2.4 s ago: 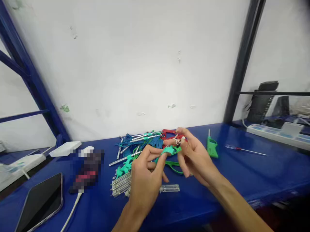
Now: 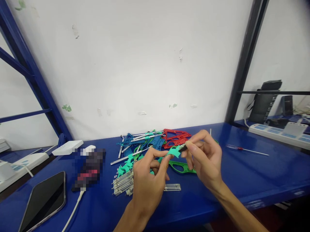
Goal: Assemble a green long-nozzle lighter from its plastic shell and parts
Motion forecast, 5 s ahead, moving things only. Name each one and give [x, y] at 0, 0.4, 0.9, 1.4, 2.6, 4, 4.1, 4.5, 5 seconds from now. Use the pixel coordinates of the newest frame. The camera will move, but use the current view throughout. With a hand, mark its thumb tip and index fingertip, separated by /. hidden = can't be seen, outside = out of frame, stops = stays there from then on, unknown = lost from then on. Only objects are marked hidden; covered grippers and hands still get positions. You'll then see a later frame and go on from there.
teal plastic trigger with igniter: [175, 151] [176, 152] [175, 153] [173, 151] [172, 154] [176, 157] [177, 157] [176, 160] [177, 165]
left hand: [169, 154]/[167, 157] [169, 155]/[167, 159] [165, 156]/[166, 162] [166, 153]/[165, 159] [167, 152]/[162, 159] [169, 157]/[168, 161] [170, 158]/[169, 162] [167, 159]/[169, 164] [167, 161]/[170, 170]
right hand: [187, 143]/[189, 145] [186, 144]/[189, 148] [186, 146]/[188, 149] [187, 143]/[189, 145] [183, 147]/[186, 148] [188, 149]/[185, 153] [190, 147]/[186, 157] [188, 151]/[177, 147] [189, 156]/[176, 163]

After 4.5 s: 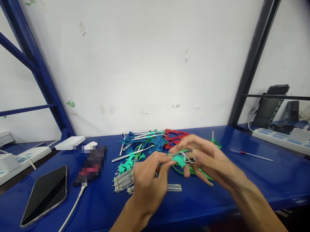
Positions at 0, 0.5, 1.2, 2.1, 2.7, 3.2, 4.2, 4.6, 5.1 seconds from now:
teal plastic trigger with igniter: [180, 160] [180, 165] [179, 160] [185, 155] [190, 157] hidden hidden hidden hidden
metal nozzle tube with wires: hidden hidden hidden [170, 157] [167, 156] [172, 156] [168, 160] [168, 162] [175, 163]
left hand: [170, 158]/[171, 164] [170, 161]/[172, 170] [169, 158]/[171, 165] [166, 159]/[174, 146] [162, 161]/[167, 156] [164, 157]/[168, 158] [159, 160]/[165, 160] [156, 161]/[163, 163] [161, 163]/[169, 165]
right hand: [192, 152]/[181, 147] [193, 157]/[180, 163] [193, 159]/[179, 151] [191, 152]/[189, 160] [197, 156]/[194, 160] [201, 167]/[197, 166] [189, 167]/[186, 170] [188, 169]/[186, 172] [192, 169]/[191, 171]

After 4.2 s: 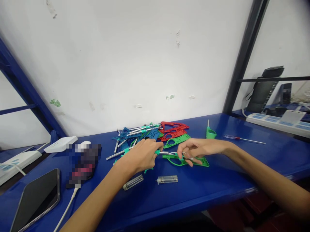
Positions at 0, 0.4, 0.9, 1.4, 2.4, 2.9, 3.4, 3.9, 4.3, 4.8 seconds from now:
metal nozzle tube with wires: [163, 153] [163, 155] [170, 155] [172, 156] [170, 154] [168, 156] [168, 157] [171, 157] [178, 157] [173, 157]
left hand: [154, 154]/[160, 153] [151, 155]/[158, 156] [156, 157]/[165, 158] [157, 157]/[166, 157] [167, 154]/[164, 157] [165, 158]/[164, 159] [164, 157]/[164, 161] [167, 156]/[165, 161] [170, 162]/[174, 162] [169, 151]/[172, 152]
right hand: [183, 158]/[181, 162] [182, 160]/[181, 163] [187, 160]/[186, 162] [190, 158]/[190, 161] [188, 158]/[189, 162] [187, 159]/[188, 163] [186, 159]/[186, 163] [186, 158]/[188, 163] [195, 157]/[200, 161] [193, 157]/[198, 161]

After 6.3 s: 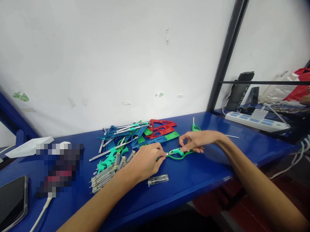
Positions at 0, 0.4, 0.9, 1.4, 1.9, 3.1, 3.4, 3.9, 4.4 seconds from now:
metal nozzle tube with wires: [167, 154] [166, 153] [156, 156] [146, 159] [136, 162] [134, 164] stops
left hand: [164, 158]/[167, 159] [173, 153]/[171, 149] [171, 150]/[171, 152] [171, 150]/[171, 151] [171, 150]/[172, 152] [173, 148]/[170, 150] [173, 148]/[170, 150] [172, 149]/[170, 151] [175, 150]/[172, 149]
right hand: [181, 150]/[183, 151] [180, 151]/[182, 152] [180, 146]/[181, 146] [181, 150]/[181, 147] [180, 151]/[180, 148] [178, 145]/[180, 144] [178, 145]/[180, 144] [178, 146]/[179, 145] [180, 143]/[179, 144]

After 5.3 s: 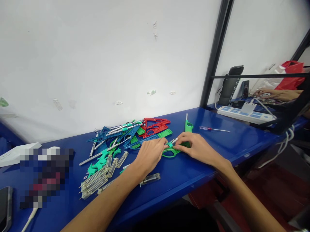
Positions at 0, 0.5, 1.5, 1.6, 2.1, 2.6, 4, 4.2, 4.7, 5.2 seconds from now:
left hand: [167, 145]/[165, 145] [167, 145]/[165, 145] [169, 148]/[167, 146] [169, 148]/[167, 147] [169, 149]/[169, 148] [169, 149]/[169, 150] stops

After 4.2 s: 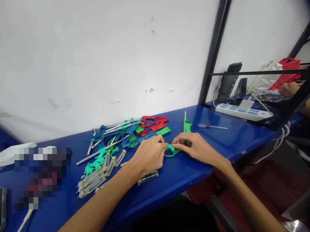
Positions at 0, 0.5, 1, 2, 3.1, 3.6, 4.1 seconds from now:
left hand: [164, 149]/[168, 149] [162, 148]/[168, 150] [164, 147]/[168, 148] [164, 148]/[167, 151] [170, 152]/[173, 151] stops

